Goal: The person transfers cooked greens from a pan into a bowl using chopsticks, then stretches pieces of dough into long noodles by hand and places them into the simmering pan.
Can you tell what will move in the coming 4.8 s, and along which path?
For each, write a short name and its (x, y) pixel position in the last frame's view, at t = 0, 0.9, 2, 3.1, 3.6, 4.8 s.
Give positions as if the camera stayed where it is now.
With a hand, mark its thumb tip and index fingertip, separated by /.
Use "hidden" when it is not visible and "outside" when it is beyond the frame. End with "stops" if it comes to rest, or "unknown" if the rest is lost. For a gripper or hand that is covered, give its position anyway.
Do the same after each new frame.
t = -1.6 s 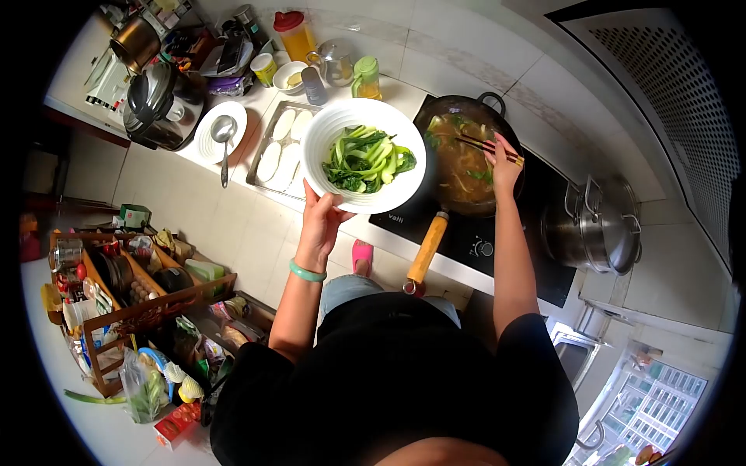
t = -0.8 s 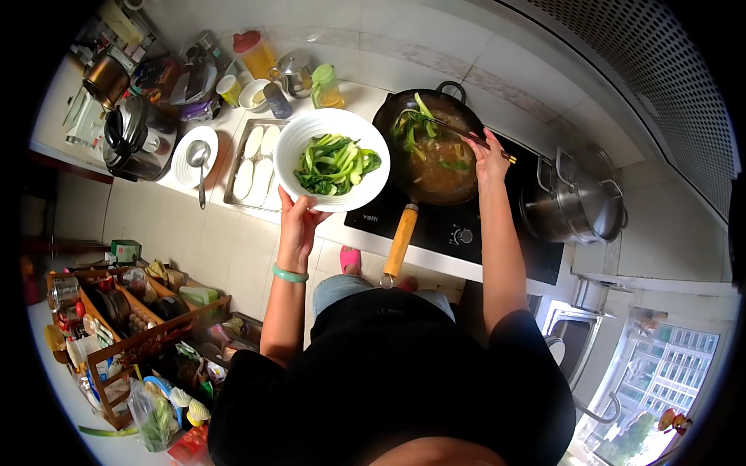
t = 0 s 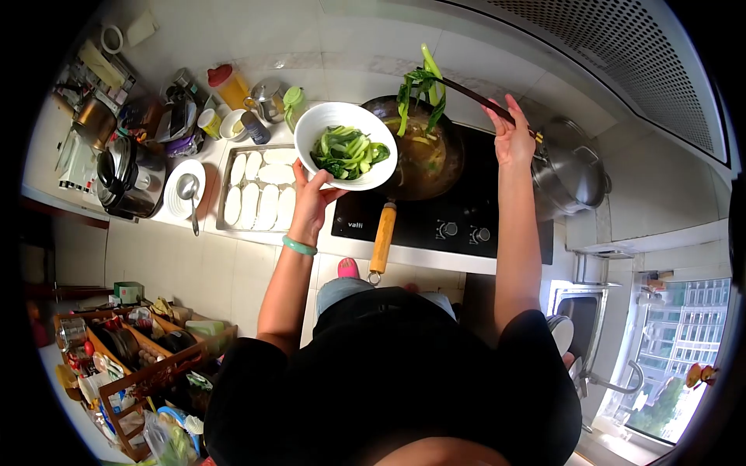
white bowl of greens: (345, 146) (340, 157) (303, 171) (358, 153) (329, 164) (295, 176)
pair of dark chopsticks with gold ends: (486, 104) (473, 138) (425, 145) (434, 142) (462, 160) (412, 139)
left hand: (329, 175)/(311, 153) (323, 189)/(308, 170) (285, 207)/(273, 188) (337, 183)/(328, 161) (308, 197)/(295, 176) (276, 211)/(265, 194)
right hand: (511, 110)/(505, 101) (497, 127)/(488, 122) (439, 141)/(434, 137) (438, 125)/(430, 117) (477, 142)/(468, 144) (431, 133)/(428, 126)

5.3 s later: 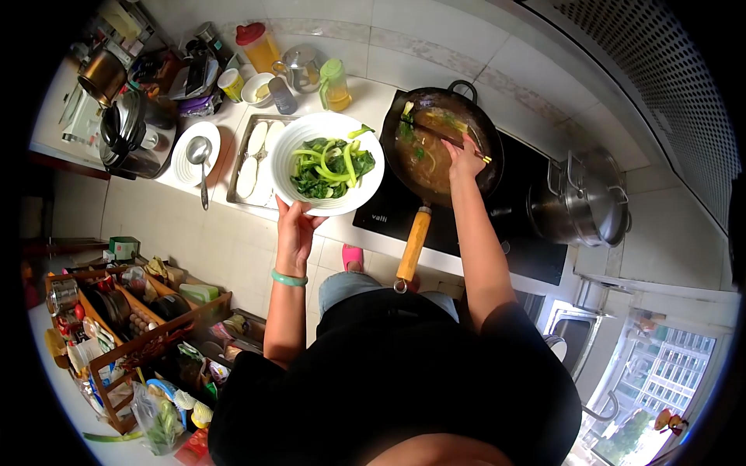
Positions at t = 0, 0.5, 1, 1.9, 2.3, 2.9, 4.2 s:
white bowl of greens: (328, 163) (346, 154) (382, 155) (402, 162) (403, 161) (423, 166) (355, 164)
pair of dark chopsticks with gold ends: (448, 139) (479, 142) (518, 157) (485, 176) (484, 176) (531, 194) (557, 202)
leafy piece of cooked greens: (406, 121) (434, 109) (473, 110) (406, 159) hidden hidden hidden
left hand: (302, 201)/(289, 179) (323, 194)/(310, 167) (356, 187)/(343, 161) (369, 193)/(359, 164) (371, 195)/(358, 164) (389, 200)/(388, 173) (326, 206)/(328, 190)
right hand: (467, 138)/(462, 133) (501, 148)/(494, 144) (545, 172)/(538, 160) (507, 168)/(494, 157) (502, 167)/(491, 158) (557, 194)/(545, 180) (571, 197)/(563, 184)

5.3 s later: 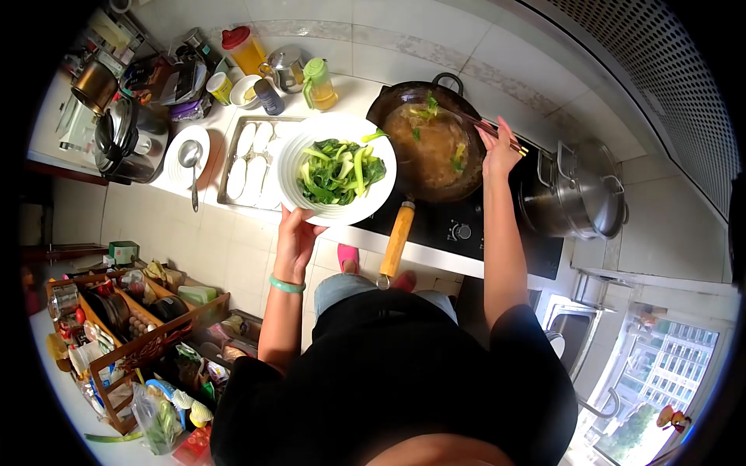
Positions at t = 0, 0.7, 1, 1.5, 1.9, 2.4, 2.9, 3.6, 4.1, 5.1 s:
white bowl of greens: (337, 169) (351, 168) (350, 168) (338, 171) (326, 176) (339, 170) (338, 172) (325, 176) (332, 173) (357, 171)
pair of dark chopsticks with gold ends: (479, 125) (469, 150) (451, 162) (469, 138) (452, 125) (474, 128) (463, 142) (469, 136) (499, 110) (504, 157)
small pale vegetable stalk: hidden hidden hidden hidden (418, 124) (406, 110) hidden hidden hidden hidden
thin cooked green leaf: hidden hidden hidden hidden hidden (421, 143) (421, 143) (416, 134) (408, 112) hidden
left hand: (303, 204)/(299, 184) (321, 203)/(318, 180) (320, 204)/(317, 180) (307, 209)/(302, 187) (295, 213)/(290, 194) (311, 208)/(302, 183) (306, 206)/(300, 184) (297, 213)/(291, 189) (306, 208)/(297, 182) (326, 207)/(321, 178)
right hand: (502, 128)/(497, 119) (496, 141)/(487, 126) (465, 155)/(458, 139) (483, 129)/(477, 120) (459, 116)/(454, 111) (500, 116)/(488, 106) (464, 132)/(459, 125) (477, 126)/(470, 119) (526, 102)/(517, 83) (520, 146)/(514, 140)

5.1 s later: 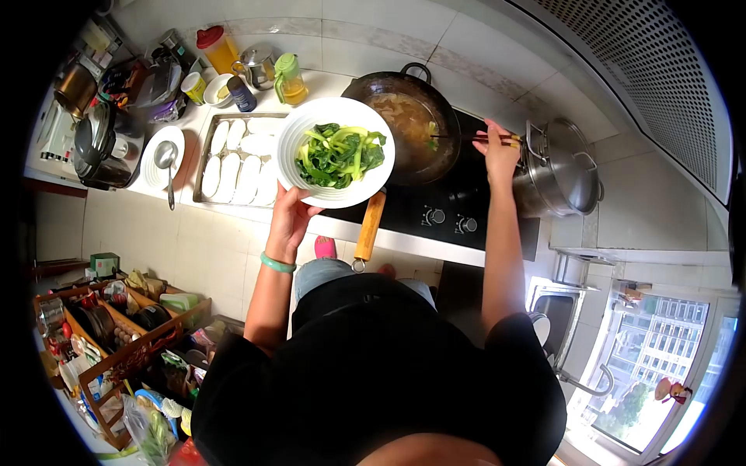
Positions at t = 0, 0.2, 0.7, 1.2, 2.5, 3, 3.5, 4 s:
white bowl of greens: (336, 153) (328, 154) (318, 158) (334, 153) (544, 282) stops
pair of dark chopsticks with gold ends: (476, 137) (467, 142) (481, 130) (470, 121) (563, 327) (555, 291) (549, 276) (550, 277)
cooked green stalk with leaf: (432, 135) (432, 135) (417, 113) (398, 88) hidden hidden hidden hidden
left hand: (306, 190)/(300, 164) (298, 193)/(292, 168) (290, 195)/(283, 172) (300, 190)/(293, 163) (526, 282)/(532, 271) (528, 278)/(527, 270) (495, 286)/(505, 277) (472, 280)/(484, 270)
right hand: (491, 126)/(485, 122) (473, 130)/(471, 123) (493, 125)/(489, 116) (505, 120)/(492, 106) (557, 334)/(560, 330) (544, 287)/(548, 277) (538, 282)/(539, 272) (539, 277)/(540, 266)

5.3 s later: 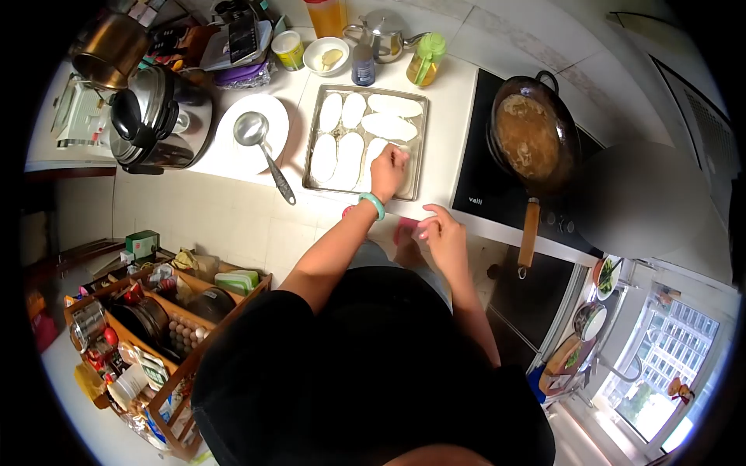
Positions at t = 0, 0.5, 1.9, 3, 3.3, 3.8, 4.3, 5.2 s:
piece of white noodle dough: (400, 172) (400, 172) (414, 160) (477, 147) (501, 154) (514, 135) (500, 143) (517, 127)
left hand: (404, 154)/(400, 160) (360, 144)/(357, 146) (380, 187)/(386, 176) (467, 127)/(473, 117) (532, 144)/(540, 147) (511, 87)/(514, 81) (425, 49)/(438, 50) (337, 15)/(342, 15)
right hand: (433, 222)/(426, 208) (416, 152)/(410, 144) (417, 166)/(417, 158) (515, 170)/(507, 148) (501, 170)/(492, 107) (497, 165)/(476, 149) (534, 223)/(517, 214) (611, 205)/(602, 205)

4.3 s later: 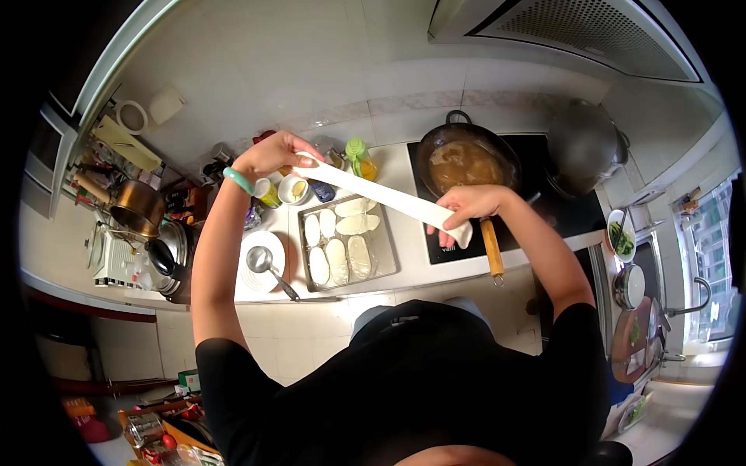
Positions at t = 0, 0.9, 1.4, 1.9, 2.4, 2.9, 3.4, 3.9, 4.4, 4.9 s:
piece of white noodle dough: (379, 193) (395, 176) (385, 175) (407, 199) (394, 173) (368, 124) (411, 201) (383, 131) (435, 196) (444, 180)
left hand: (312, 165)/(322, 160) (267, 165)/(272, 163) (235, 156)/(237, 151) (269, 189)/(273, 187) unknown
right hand: (446, 231)/(433, 234) (524, 173)/(521, 179) (535, 180)/(525, 182) (527, 136)/(516, 136) unknown

